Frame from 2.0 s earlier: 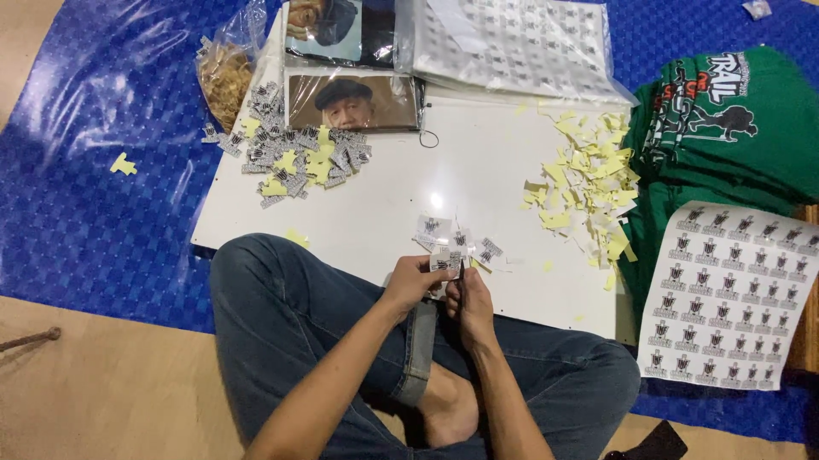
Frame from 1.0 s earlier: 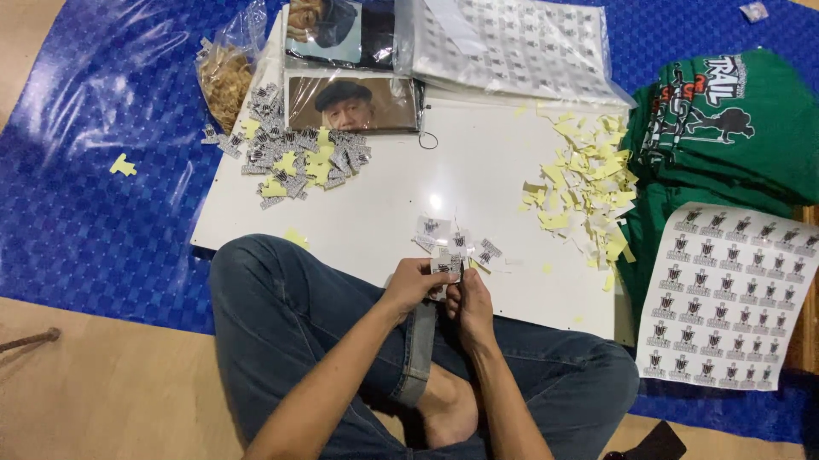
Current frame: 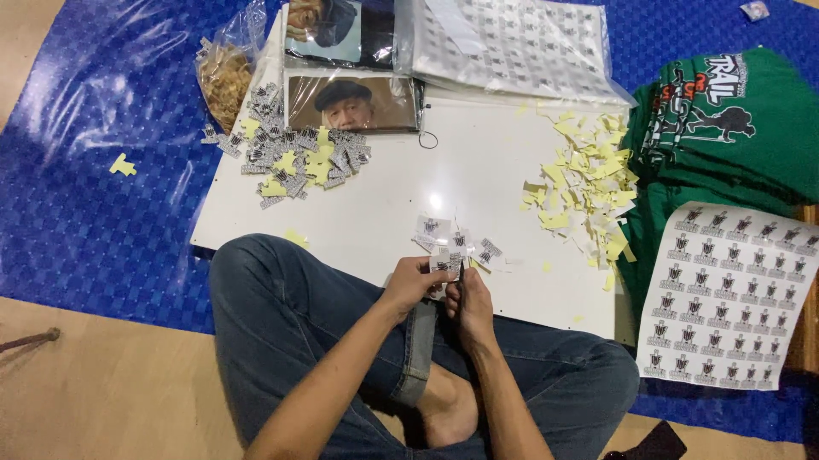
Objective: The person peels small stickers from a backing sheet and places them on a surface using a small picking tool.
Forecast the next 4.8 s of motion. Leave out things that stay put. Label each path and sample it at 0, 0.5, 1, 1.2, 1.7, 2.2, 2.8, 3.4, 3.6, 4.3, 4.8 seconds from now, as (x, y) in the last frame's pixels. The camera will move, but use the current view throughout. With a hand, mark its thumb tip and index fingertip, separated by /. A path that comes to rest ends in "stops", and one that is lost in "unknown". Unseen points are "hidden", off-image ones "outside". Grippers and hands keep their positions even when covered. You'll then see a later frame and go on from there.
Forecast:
small black thread snips: (462, 276) (468, 274) (481, 269) (481, 276) (485, 274) (480, 275) (466, 279) stops
right hand: (470, 268)/(462, 284) (477, 266)/(469, 278) (473, 267)/(462, 271) (458, 272)/(459, 275) (471, 270)/(469, 273) (460, 273)/(461, 272) (475, 267)/(450, 282) (465, 268)/(464, 281) (468, 266)/(463, 279) (467, 268)/(465, 280) (473, 269)/(459, 265)

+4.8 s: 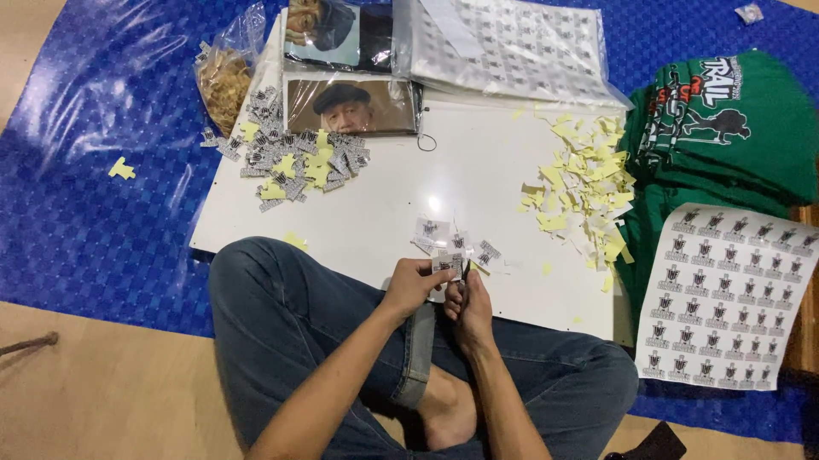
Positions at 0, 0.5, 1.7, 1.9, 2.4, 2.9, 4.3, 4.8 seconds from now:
small black thread snips: (465, 280) (462, 281) (465, 279) (466, 278) (467, 279) (469, 278) (484, 271) (472, 274)
left hand: (455, 274)/(447, 283) (454, 275)/(448, 280) (460, 272)/(451, 281) (458, 274)/(451, 280) (457, 274)/(452, 279) (456, 277)/(450, 282) (456, 279)/(450, 282) (448, 265)/(445, 261)
right hand: (473, 270)/(458, 267) (473, 268)/(460, 275) (475, 269)/(461, 267) (475, 268)/(460, 270) (476, 270)/(460, 270) (478, 270)/(461, 270) (474, 268)/(466, 265) (455, 275)/(456, 277)

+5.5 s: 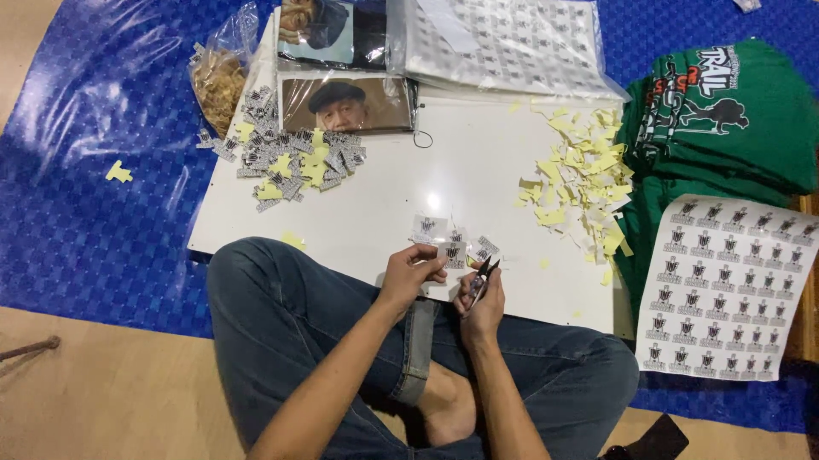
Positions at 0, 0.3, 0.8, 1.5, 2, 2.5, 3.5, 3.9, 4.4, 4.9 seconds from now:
small black thread snips: (480, 280) (478, 277) (477, 273) (462, 277) (469, 279) (462, 274) (458, 273) stops
small square sticker with black logo: (452, 254) (453, 254) (446, 256) (436, 249) (429, 252) (433, 266) stops
left hand: (447, 260)/(443, 255) (447, 259)/(442, 255) (448, 269)/(445, 262) (450, 255)/(438, 267) (432, 264)/(419, 249) (432, 246)/(439, 249) (460, 276)/(456, 275) (457, 259)/(456, 273) (454, 272)/(452, 256) (457, 276)/(451, 260)
right hand: (499, 268)/(474, 264) (496, 267)/(475, 260) (457, 270)/(457, 275) (478, 273)/(459, 260) (473, 271)/(475, 243) (455, 282)/(468, 246) (472, 281)/(465, 263) (469, 280)/(459, 262) stops

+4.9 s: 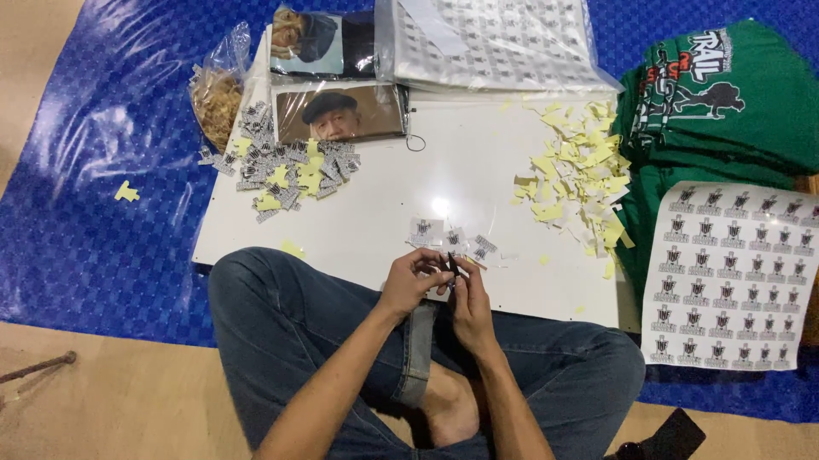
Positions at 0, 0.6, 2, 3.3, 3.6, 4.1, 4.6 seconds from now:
small black thread snips: (452, 271) (450, 273) (484, 270) (492, 272) (487, 268) (488, 275) (479, 272)
small square sticker with black logo: (427, 267) (427, 267) (426, 261) (458, 264) (457, 259) (452, 249) (452, 253)
left hand: (452, 276)/(446, 260) (454, 274)/(443, 249) (438, 273)/(429, 254) (456, 272)/(452, 262) stops
right hand: (462, 278)/(451, 259) (462, 279)/(455, 259) (471, 269)/(466, 272) (478, 270)/(472, 286) (476, 268)/(472, 271) (504, 268)/(477, 268) (459, 269)/(462, 267)

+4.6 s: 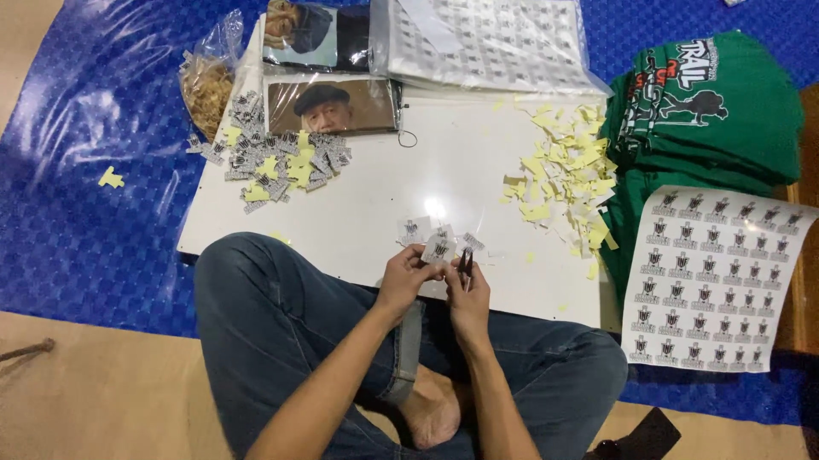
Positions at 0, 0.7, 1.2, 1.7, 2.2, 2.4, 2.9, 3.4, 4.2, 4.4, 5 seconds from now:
small black thread snips: (466, 268) (471, 247) (456, 248) (456, 260) stops
small square sticker with black logo: (440, 249) (435, 198) (439, 215) (437, 233) stops
left hand: (441, 265)/(435, 255) (442, 208)/(442, 207) (445, 222)/(445, 219) (447, 241)/(441, 248) (453, 243)/(443, 258) (453, 240)/(443, 256) (453, 243)/(447, 250) (452, 241)/(441, 251) (448, 250)/(439, 257) (451, 243)/(438, 254) (447, 242)/(444, 246)
right hand: (446, 265)/(449, 264) (484, 232)/(472, 216) (465, 236)/(454, 242) (465, 252)/(458, 254) stops

